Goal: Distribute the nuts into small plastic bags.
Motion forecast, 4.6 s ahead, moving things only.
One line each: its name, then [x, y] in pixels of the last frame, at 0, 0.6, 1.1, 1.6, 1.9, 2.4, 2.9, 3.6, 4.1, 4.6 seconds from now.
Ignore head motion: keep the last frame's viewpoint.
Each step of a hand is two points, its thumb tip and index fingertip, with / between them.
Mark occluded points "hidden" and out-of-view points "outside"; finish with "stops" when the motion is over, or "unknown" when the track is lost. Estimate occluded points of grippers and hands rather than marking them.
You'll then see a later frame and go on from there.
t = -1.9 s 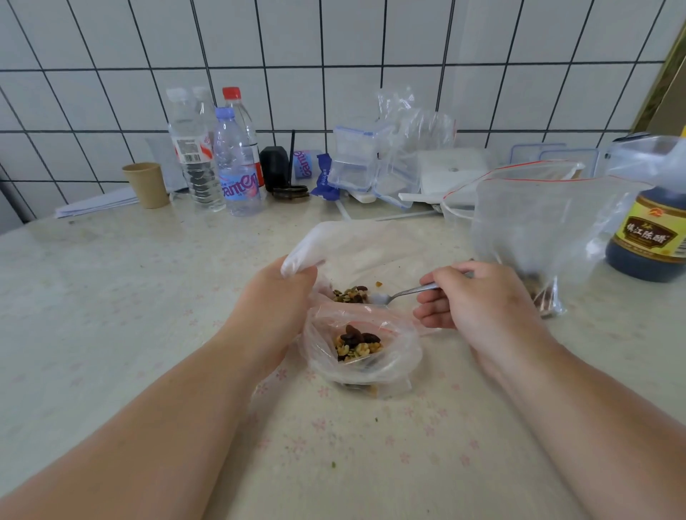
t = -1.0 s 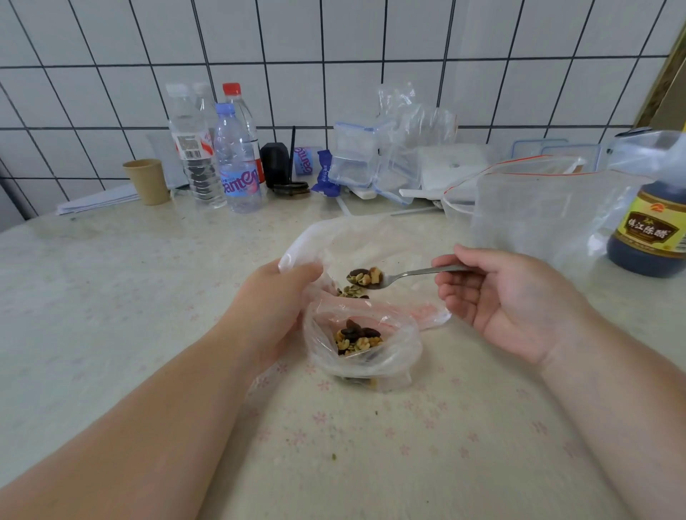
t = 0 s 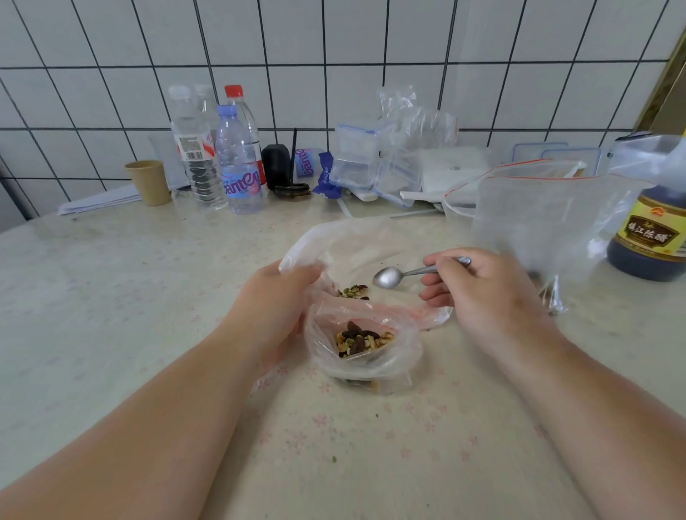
metal spoon: [419, 271] [396, 280] [414, 289] [407, 291] [415, 283] [420, 286] [447, 262] [413, 273] [408, 278] [411, 282]
left hand: [326, 267]/[336, 274] [314, 275]/[330, 262] [317, 276]/[330, 265] [324, 272]/[337, 263] [326, 269]/[329, 265] [322, 285]/[326, 280] [319, 298]/[330, 282] [323, 293]/[335, 279] stops
right hand: [444, 261]/[422, 263] [419, 270]/[397, 273] [448, 278]/[427, 282] [438, 287]/[418, 288] [450, 280]/[431, 282] [453, 255]/[433, 272] [473, 244]/[451, 251] [432, 257]/[415, 265] [424, 263]/[410, 268] [437, 273]/[417, 274]

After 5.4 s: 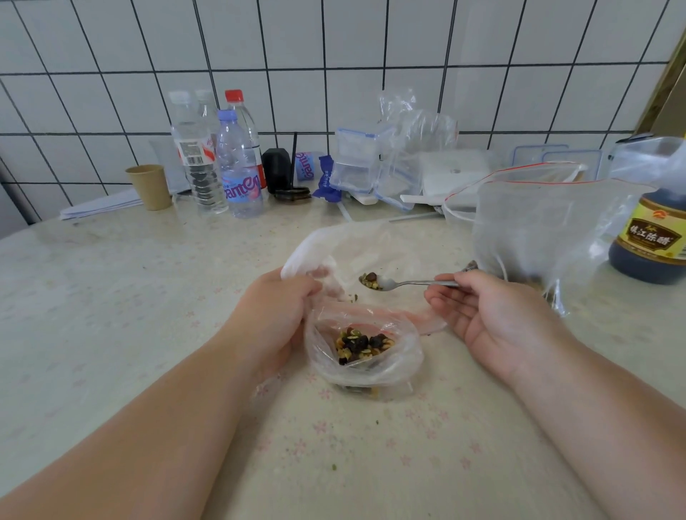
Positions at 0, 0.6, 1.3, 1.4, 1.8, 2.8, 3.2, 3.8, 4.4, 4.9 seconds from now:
metal spoon: [418, 283] [422, 284] [398, 277] [395, 279] [397, 275] [399, 295] [412, 282] [432, 262] [401, 290] [401, 294]
left hand: [313, 290]/[326, 276] [312, 304]/[317, 298] [318, 290]/[319, 265] [320, 285]/[318, 268] [320, 290]/[328, 277] [336, 304]/[349, 285] [334, 302]/[345, 282] [324, 305]/[339, 286] [329, 306]/[343, 283] [321, 305]/[344, 283]
right hand: [449, 277]/[434, 281] [468, 249]/[437, 268] [415, 274]/[398, 269] [414, 273]/[398, 270] [412, 268]/[396, 264] [425, 292]/[408, 292] [444, 277]/[426, 278] [465, 243]/[445, 255] [431, 281]/[410, 282] [427, 289]/[412, 290]

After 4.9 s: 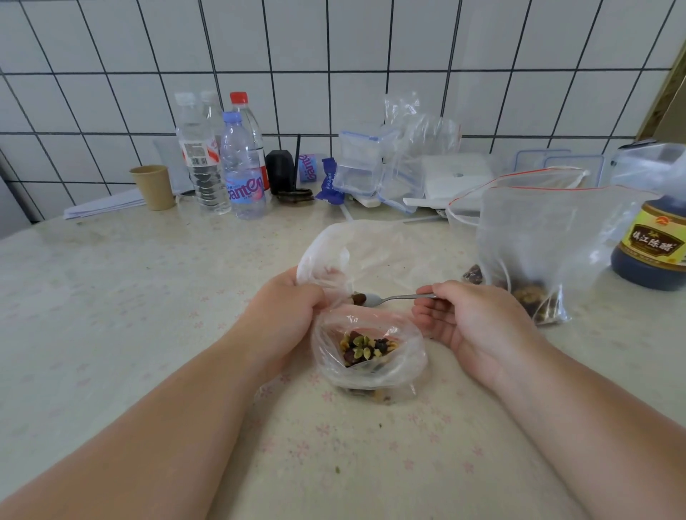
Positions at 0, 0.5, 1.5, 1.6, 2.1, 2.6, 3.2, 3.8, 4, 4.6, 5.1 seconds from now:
metal spoon: [404, 297] [411, 291] [414, 292] [408, 295] [409, 297] [428, 291] [418, 274] [400, 287] stops
left hand: [324, 307]/[348, 286] [329, 310]/[348, 279] [330, 311]/[351, 282] [330, 312]/[348, 286] [333, 305]/[340, 287] [319, 288]/[330, 281] [304, 266]/[316, 282] [306, 262]/[313, 285] [303, 255]/[287, 280] [317, 311]/[323, 343] [346, 314]/[364, 326]
right hand: [430, 292]/[416, 293] [439, 284]/[421, 285] [442, 284]/[419, 286] [436, 286]/[413, 288] [439, 292]/[426, 293] [456, 250]/[440, 277] [441, 273]/[430, 272] [418, 295]/[406, 278] [423, 306]/[410, 290] [403, 312]/[424, 358] [401, 328]/[405, 317]

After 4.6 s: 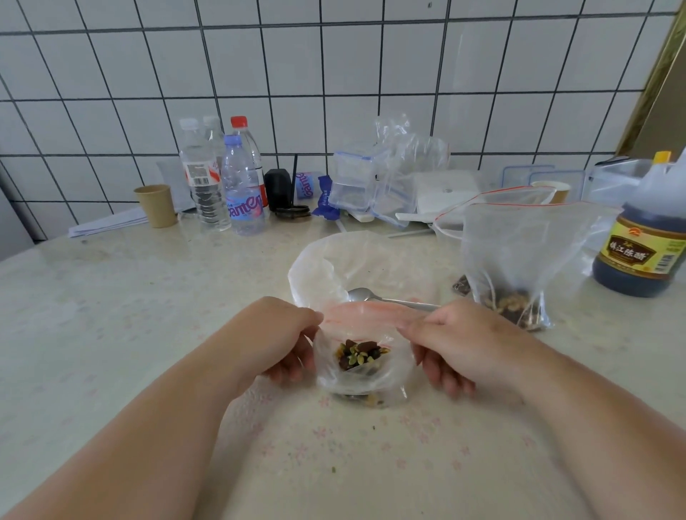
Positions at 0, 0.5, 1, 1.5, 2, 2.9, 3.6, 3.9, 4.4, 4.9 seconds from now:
small clear zip bag of nuts: [363, 361] [365, 356] [367, 353] [378, 345] [376, 344] [375, 332] [381, 341] stops
left hand: [313, 321]/[319, 352] [340, 323]/[357, 334] [313, 325]/[330, 318] [350, 323]/[365, 324] [321, 322]/[325, 327] [336, 332]/[333, 332] [359, 302]/[351, 319] [324, 328]/[319, 326] [345, 285]/[357, 315] [344, 301]/[329, 311]
right hand: [394, 320]/[414, 363] [391, 335]/[395, 325] [413, 346]/[392, 326] [390, 311]/[389, 332] [403, 312]/[403, 323] [394, 334]/[379, 317] [406, 350]/[405, 333] [398, 333]/[406, 336] [392, 328]/[382, 313] [377, 315]/[389, 322]

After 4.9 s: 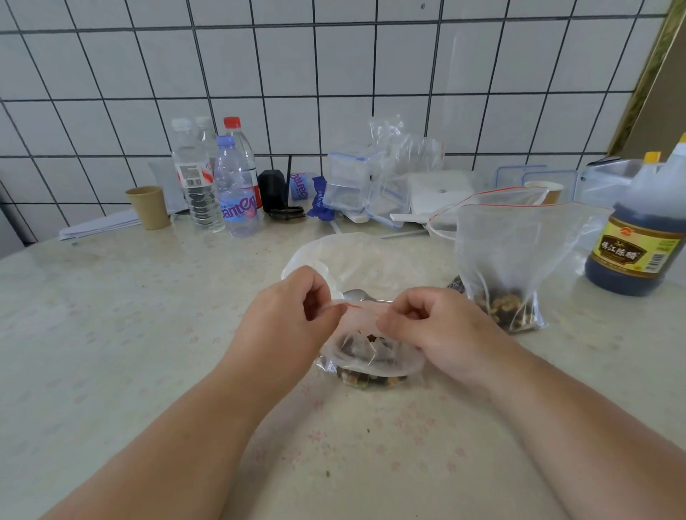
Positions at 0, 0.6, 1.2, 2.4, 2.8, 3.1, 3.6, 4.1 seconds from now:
small clear zip bag of nuts: [371, 344] [384, 333] [362, 327] [380, 328] [370, 328] [373, 332] [370, 335] [373, 330]
left hand: [338, 303]/[323, 313] [357, 335]/[358, 319] [333, 317]/[320, 327] [378, 327]/[370, 310] [328, 328]/[319, 317] [346, 317]/[329, 326] [312, 312]/[310, 310] [335, 295]/[333, 306]
right hand: [372, 316]/[383, 324] [398, 290]/[402, 317] [373, 320]/[367, 319] [402, 333]/[405, 323] [394, 313]/[397, 296] [398, 336]/[414, 320] [408, 302]/[416, 312] [411, 299]/[424, 301]

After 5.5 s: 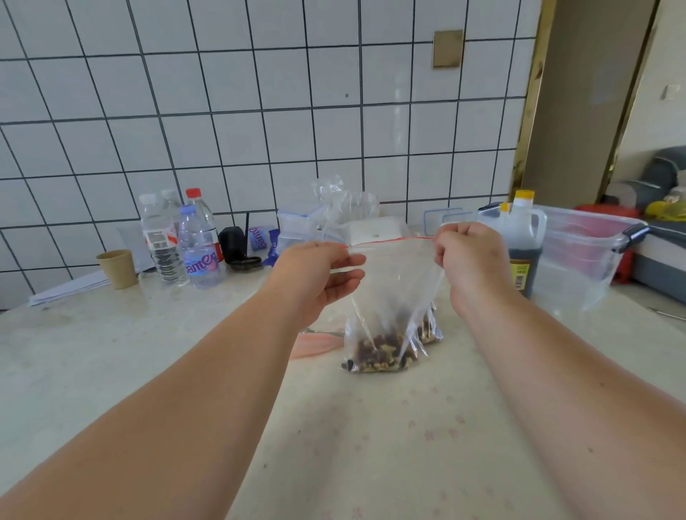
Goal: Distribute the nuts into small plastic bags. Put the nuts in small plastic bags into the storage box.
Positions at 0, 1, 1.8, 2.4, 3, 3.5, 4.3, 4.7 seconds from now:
left hand: [344, 255]/[346, 251] [228, 380]/[236, 384] [335, 339]/[358, 334] [472, 316]/[490, 316] outside outside outside outside
right hand: [441, 244]/[430, 236] [347, 368]/[346, 373] [511, 314]/[503, 327] [646, 329]/[655, 326] outside outside outside outside

